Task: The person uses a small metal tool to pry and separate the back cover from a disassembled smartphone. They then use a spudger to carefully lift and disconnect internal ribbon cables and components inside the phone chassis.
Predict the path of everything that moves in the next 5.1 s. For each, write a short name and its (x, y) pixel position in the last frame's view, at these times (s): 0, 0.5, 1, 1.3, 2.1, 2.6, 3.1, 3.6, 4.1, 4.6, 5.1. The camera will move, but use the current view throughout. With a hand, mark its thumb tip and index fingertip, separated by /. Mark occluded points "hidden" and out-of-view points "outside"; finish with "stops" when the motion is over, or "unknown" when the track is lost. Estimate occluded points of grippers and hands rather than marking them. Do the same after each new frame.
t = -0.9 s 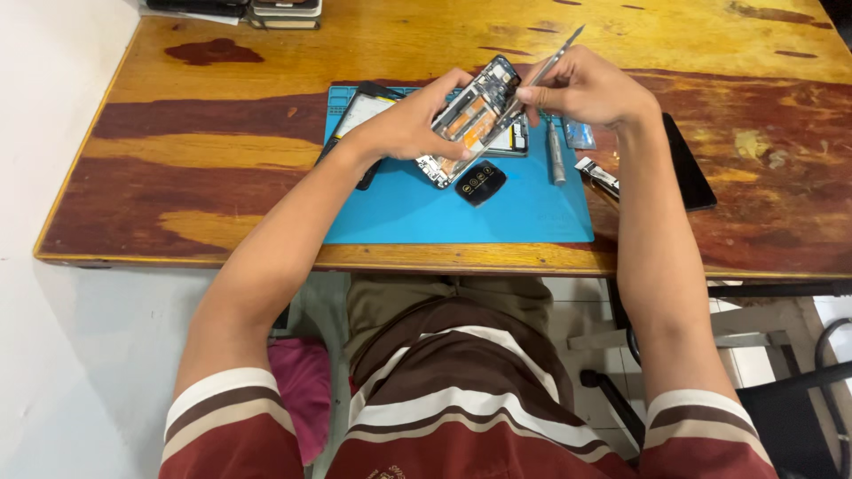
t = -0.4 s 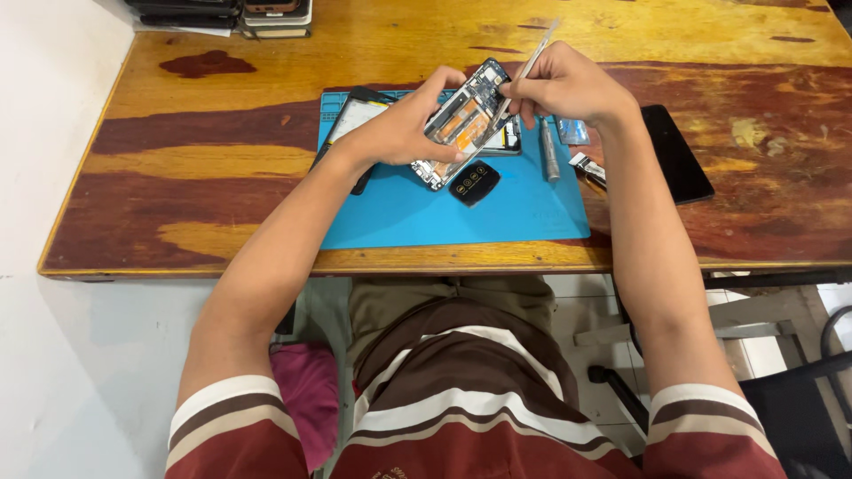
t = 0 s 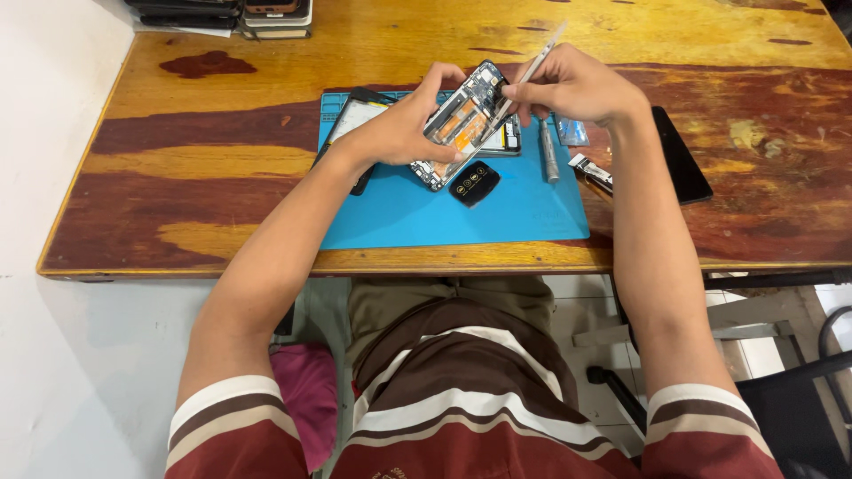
opened smartphone chassis: (462, 125) (464, 125) (466, 125) (468, 125) (460, 137) (450, 162) stops
metal tweezers: (526, 77) (538, 88) (548, 97) (537, 94) (535, 78) (505, 102) (478, 119) (474, 121) (481, 118) (477, 116) (472, 109)
left hand: (459, 162)/(465, 83) (463, 160)/(478, 125) (459, 159)/(480, 139) (459, 160)/(482, 145) (449, 171)/(476, 159) (431, 188)/(461, 182) stops
right hand: (507, 92)/(508, 109) (520, 106)/(519, 115) (527, 121)/(511, 113) (529, 111)/(518, 105) (514, 97)/(510, 101) (490, 128)/(488, 133) (472, 144)/(475, 147) (467, 141)/(476, 150) (475, 143)/(478, 150) (468, 134)/(471, 138) (462, 130)/(467, 135)

